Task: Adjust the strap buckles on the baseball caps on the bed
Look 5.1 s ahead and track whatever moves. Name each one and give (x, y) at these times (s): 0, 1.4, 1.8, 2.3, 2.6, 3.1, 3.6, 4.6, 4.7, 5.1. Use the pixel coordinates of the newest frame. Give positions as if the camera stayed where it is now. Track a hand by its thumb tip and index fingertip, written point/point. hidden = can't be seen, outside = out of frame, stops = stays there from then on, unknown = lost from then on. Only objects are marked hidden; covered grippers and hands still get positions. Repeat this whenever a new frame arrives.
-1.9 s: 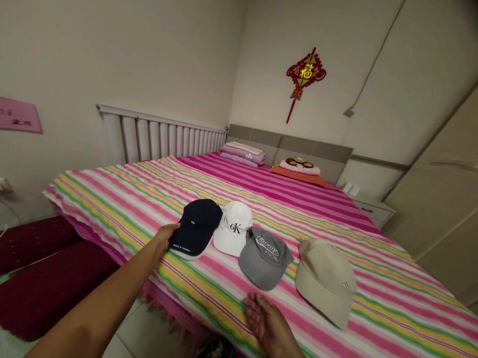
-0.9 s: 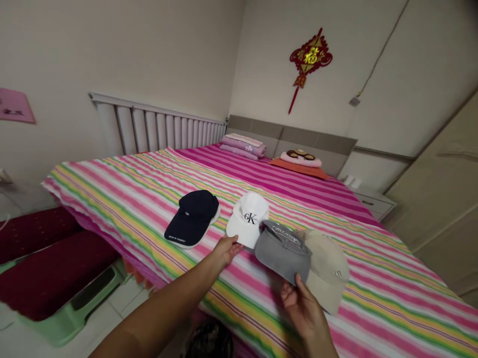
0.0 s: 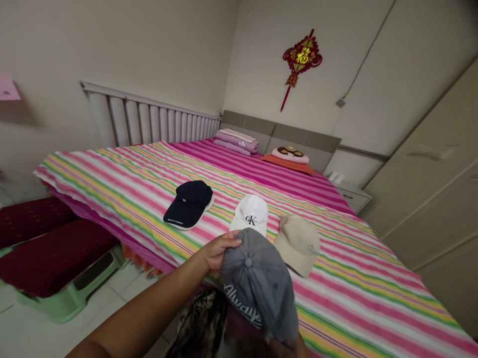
gray baseball cap with white lettering: (258, 286) outside outside outside outside outside outside outside outside outside
left hand: (241, 242)/(248, 238) (263, 309)/(271, 289) (273, 304)/(270, 302) (272, 310)/(264, 306) (273, 316)/(263, 304) (273, 309)/(265, 306) (272, 309)/(267, 309) (264, 304)/(262, 299) (263, 303)/(262, 297) (261, 315)/(261, 303)
right hand: (270, 331)/(272, 318) (283, 305)/(280, 317) (283, 309)/(284, 320) (280, 324)/(270, 299) (280, 318)/(268, 307) (280, 308)/(275, 315) (282, 301)/(282, 318) (296, 293)/(288, 302) (288, 295)/(280, 297) (274, 310)/(274, 319)

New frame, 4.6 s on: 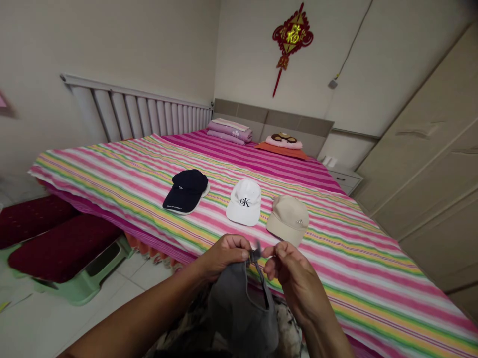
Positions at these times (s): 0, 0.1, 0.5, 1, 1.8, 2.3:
gray baseball cap with white lettering: (240, 305) (240, 304) (243, 311) (240, 306) (238, 293) (234, 281)
left hand: (251, 256)/(250, 256) (249, 256)/(251, 254) (248, 264)/(250, 259) (231, 237)/(230, 240) (219, 237)/(232, 244) (201, 259)/(217, 257)
right hand: (277, 246)/(271, 254) (270, 248)/(265, 252) (258, 259)/(260, 268) (281, 243)/(280, 253) (274, 256)/(267, 251) (275, 249)/(270, 241)

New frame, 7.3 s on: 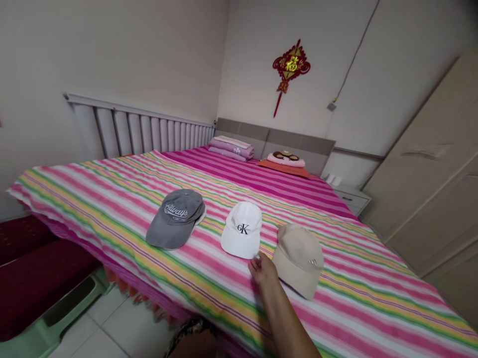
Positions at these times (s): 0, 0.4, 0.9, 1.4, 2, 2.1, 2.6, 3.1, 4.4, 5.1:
beige baseball cap with small logo: (299, 258) (297, 257) (302, 266) outside outside outside outside outside outside outside
left hand: (208, 350)/(217, 348) (210, 349)/(217, 349) (223, 322)/(227, 324) (221, 347)/(241, 312) outside/(244, 351) outside/(245, 355) outside/(253, 352) outside (244, 333)/(244, 338) (201, 334)/(216, 317)
right hand: (260, 251)/(257, 252) (292, 275)/(293, 276) (306, 319)/(302, 303) unknown

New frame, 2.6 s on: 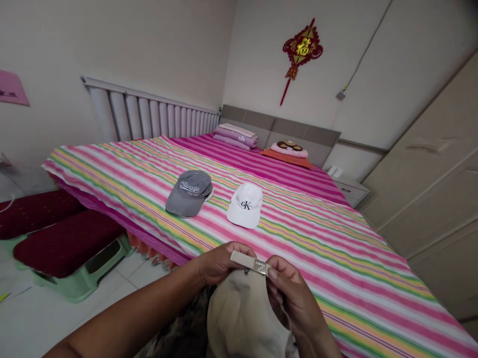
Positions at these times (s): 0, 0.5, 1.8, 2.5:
beige baseball cap with small logo: (243, 314) (239, 313) (234, 306) (232, 290)
left hand: (253, 268)/(253, 263) (250, 269)/(253, 266) (248, 248)/(248, 255) (222, 244)/(230, 241)
right hand: (268, 268)/(270, 278) (263, 265)/(266, 277) (255, 263)/(256, 259) (274, 239)/(273, 252)

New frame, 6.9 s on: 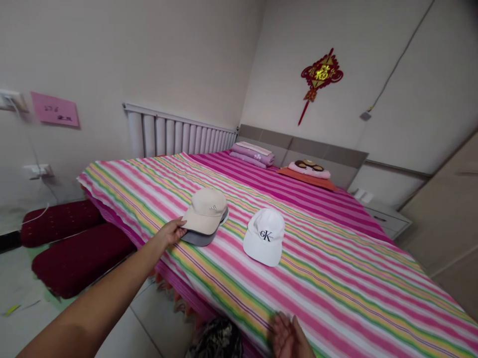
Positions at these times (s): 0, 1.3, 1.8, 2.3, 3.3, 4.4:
white CK baseball cap: (264, 236) (269, 319) outside outside outside outside

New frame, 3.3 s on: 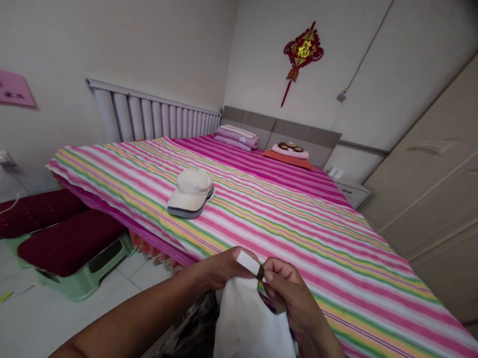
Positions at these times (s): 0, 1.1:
white CK baseball cap: (250, 318) (249, 308)
left hand: (257, 277)/(256, 275) (263, 250)/(256, 255)
right hand: (264, 269)/(269, 282) (271, 245)/(264, 247)

